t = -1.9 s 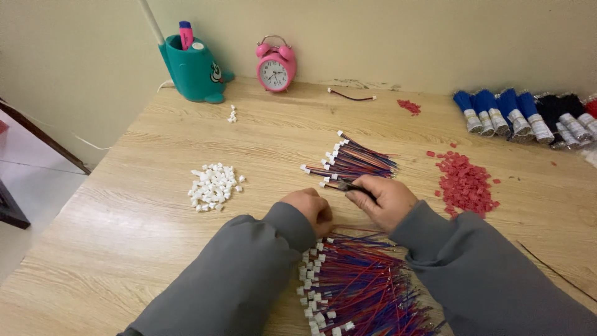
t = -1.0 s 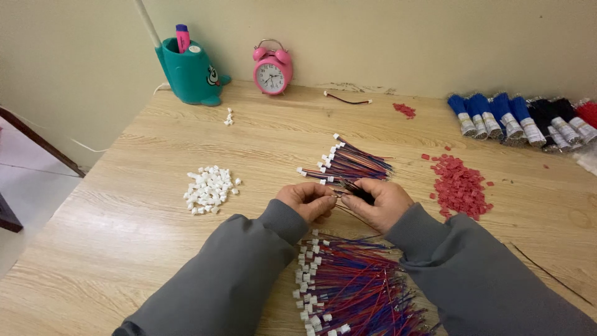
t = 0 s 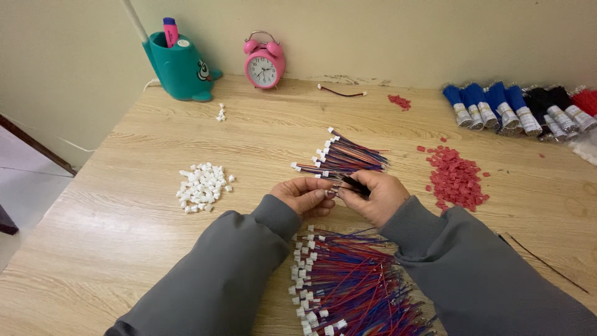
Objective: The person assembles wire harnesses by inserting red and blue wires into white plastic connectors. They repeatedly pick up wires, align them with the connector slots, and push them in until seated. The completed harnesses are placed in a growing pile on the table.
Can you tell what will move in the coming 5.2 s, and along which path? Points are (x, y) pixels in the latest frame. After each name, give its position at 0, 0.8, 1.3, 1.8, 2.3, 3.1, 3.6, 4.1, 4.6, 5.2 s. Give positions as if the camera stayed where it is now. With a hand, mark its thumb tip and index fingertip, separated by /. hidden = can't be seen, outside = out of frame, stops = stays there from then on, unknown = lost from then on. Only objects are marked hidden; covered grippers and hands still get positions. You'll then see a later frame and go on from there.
bunch of black wires: (354, 185) (351, 185) (348, 188) (351, 190) (344, 180) (343, 200) (342, 193) (350, 192) (356, 185) (357, 186)
wire harness with white connector: (340, 197) (338, 196) (340, 198) (348, 209) (331, 187) (346, 186) (346, 186) hidden hidden hidden
wire harness with white connector: hidden hidden hidden hidden hidden (349, 240) (347, 219) (343, 213) (343, 207) (336, 198)
left hand: (323, 193)/(329, 185) (323, 191)/(328, 184) (324, 192)/(328, 186) (329, 191)/(332, 185) (320, 221)/(317, 208) (319, 235)/(324, 229) (320, 209)/(325, 190) (328, 200)/(328, 194) (328, 196)/(328, 190) (323, 193)/(326, 188)
right hand: (345, 192)/(344, 187) (345, 190)/(346, 190) (344, 191)/(347, 189) (341, 194)/(342, 190) (340, 184)/(340, 188) (342, 202)/(343, 208) (341, 198)/(341, 206) (340, 195)/(343, 197) (341, 191)/(341, 190) (344, 195)/(343, 190)

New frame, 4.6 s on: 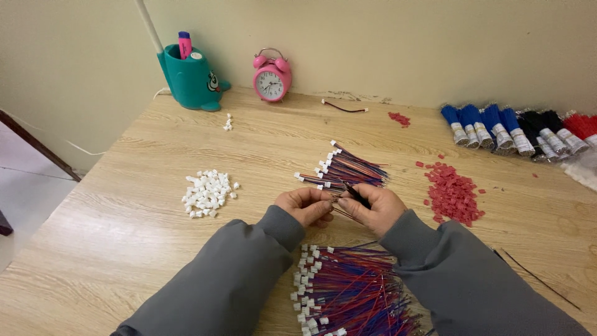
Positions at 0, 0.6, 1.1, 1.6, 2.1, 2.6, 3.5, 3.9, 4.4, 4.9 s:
bunch of black wires: (356, 195) (357, 196) (355, 195) (352, 198) (367, 177) (353, 182) (350, 201) (342, 206) (351, 201) (357, 198)
wire harness with white connector: (345, 214) (339, 205) (340, 205) (340, 207) (348, 201) (334, 199) (334, 199) hidden hidden hidden
wire harness with white connector: hidden hidden hidden hidden hidden (358, 249) (348, 247) (344, 234) (347, 228) (346, 221)
left hand: (329, 205)/(329, 199) (325, 202)/(327, 197) (325, 202)/(328, 197) (329, 204)/(331, 200) (320, 197)/(322, 190) (333, 254)/(330, 248) (312, 243)/(317, 235) (322, 225)/(322, 215) (322, 207)/(326, 199) (323, 201)/(327, 194)
right hand: (342, 200)/(342, 199) (345, 205)/(344, 200) (345, 204)/(345, 201) (340, 205)/(344, 205) (359, 177)/(352, 176) (349, 190)/(347, 195) (339, 205)/(340, 210) (335, 215)/(335, 223) (338, 209)/(339, 212) (340, 204)/(342, 200)

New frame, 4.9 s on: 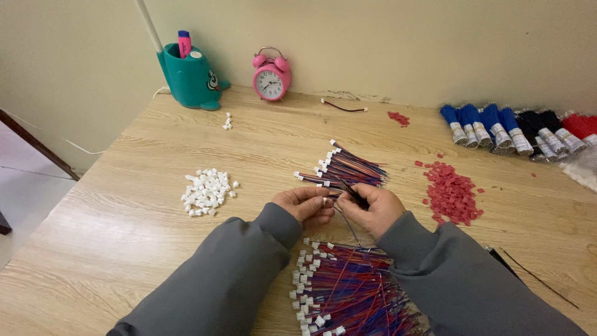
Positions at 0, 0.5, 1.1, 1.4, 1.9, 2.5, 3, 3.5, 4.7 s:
bunch of black wires: (356, 197) (355, 197) (355, 198) (354, 198) (370, 175) (347, 220) (354, 192) (356, 211) (356, 202)
wire harness with white connector: (346, 220) (349, 221) (355, 224) (358, 224) (345, 207) (339, 221) (330, 194) (337, 199) (337, 199)
wire harness with white connector: hidden hidden hidden hidden hidden hidden (353, 241) (365, 250) (353, 226)
left hand: (323, 200)/(327, 193) (323, 201)/(327, 195) (325, 205)/(329, 198) (330, 207)/(333, 201) (319, 197)/(322, 189) (335, 254)/(335, 242) (340, 264)/(339, 255) (338, 239)/(338, 231) (325, 206)/(330, 202)
right hand: (339, 203)/(342, 199) (343, 206)/(343, 203) (342, 208)/(343, 208) (342, 205)/(342, 204) (362, 176)/(359, 180) (338, 242)/(353, 236) (344, 204)/(354, 202) (348, 220)/(351, 215) (346, 207)/(347, 209)

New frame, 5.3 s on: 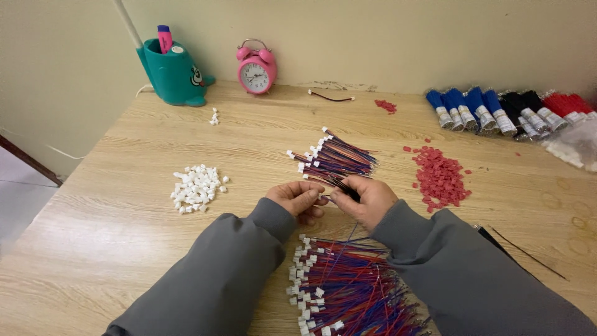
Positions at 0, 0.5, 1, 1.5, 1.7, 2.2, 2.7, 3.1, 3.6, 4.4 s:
bunch of black wires: (346, 189) (345, 192) (347, 178) (339, 230) (348, 216) (367, 192) (346, 191) (346, 197) (353, 188) (353, 187)
wire harness with white connector: (338, 205) (335, 205) (345, 203) (335, 206) (334, 208) (350, 211) (351, 214) (345, 212) stops
left hand: (317, 192)/(321, 190) (317, 192)/(320, 191) (322, 190)/(322, 188) (320, 195)/(322, 186) (316, 187)/(318, 184) (325, 196)/(328, 191) (328, 198)/(328, 191) (328, 198)/(328, 196) (324, 192)/(326, 194) (320, 192)/(326, 188)
right hand: (337, 198)/(337, 197) (336, 199)/(339, 198) (343, 185)/(343, 189) (346, 246)/(338, 234) (348, 232)/(347, 224) (357, 198)/(358, 189) (344, 198)/(346, 202) (338, 201)/(338, 199) (341, 193)/(342, 193) (340, 194)/(342, 191)

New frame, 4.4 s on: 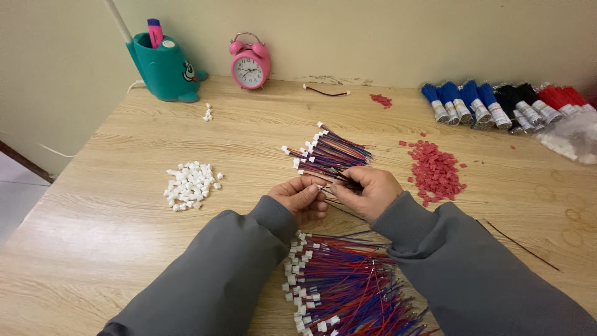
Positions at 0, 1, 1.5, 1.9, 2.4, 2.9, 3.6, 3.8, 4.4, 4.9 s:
bunch of black wires: (349, 182) (344, 183) (328, 189) (335, 179) (336, 184) (337, 189) (348, 182) (347, 183) (343, 184) (341, 188)
wire harness with white connector: (342, 203) (340, 203) (320, 189) (325, 178) hidden hidden hidden hidden hidden hidden
wire harness with white connector: hidden hidden (335, 237) (338, 240) (332, 231) (334, 199) (329, 192) (328, 192) (328, 191) (330, 196)
left hand: (316, 188)/(322, 183) (321, 188)/(323, 183) (304, 211)/(309, 198) (303, 242)/(308, 231) (308, 218)/(311, 210) (317, 197)/(317, 188) (314, 193)/(317, 185) (313, 193)/(317, 182) (312, 184)/(321, 183) (315, 188)/(322, 187)
right hand: (336, 189)/(338, 186) (332, 187)/(334, 187) (330, 200)/(331, 205) (332, 186)/(332, 184) (333, 188)/(331, 193) (332, 190)/(329, 195) (333, 192)/(334, 187) (334, 189)/(334, 186) (335, 188)/(334, 188) (332, 189)/(333, 192)

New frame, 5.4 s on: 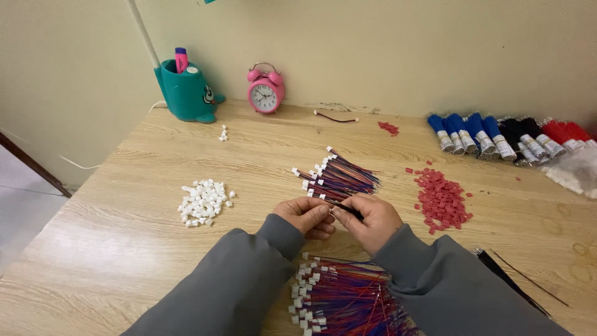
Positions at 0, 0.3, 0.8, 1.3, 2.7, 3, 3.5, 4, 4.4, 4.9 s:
bunch of black wires: (348, 210) (348, 210) (377, 187) (362, 202) (341, 216) (346, 218) (339, 185) (370, 185) (351, 208) (354, 205)
wire harness with white connector: (336, 215) (336, 213) (344, 208) (335, 216) (327, 214) (327, 214) (328, 187) (339, 185) stops
wire harness with white connector: hidden hidden hidden hidden (344, 262) (343, 262) (342, 258) (351, 226) (340, 212) (337, 210)
left hand: (325, 208)/(329, 206) (328, 211)/(333, 209) (315, 203)/(314, 196) (310, 219)/(311, 209) (306, 264)/(310, 255) (304, 262)/(308, 255) (302, 251)/(307, 247) (325, 214)/(328, 208) (330, 210)/(330, 208) (329, 211)/(330, 210)
right hand: (341, 213)/(340, 214) (340, 213)/(340, 215) (365, 184)/(361, 187) (355, 198)/(345, 200) (346, 221)/(341, 225) (343, 228)/(338, 214) (335, 189)/(336, 191) (366, 193)/(368, 193) (341, 214)/(342, 218) (341, 208)/(342, 209)

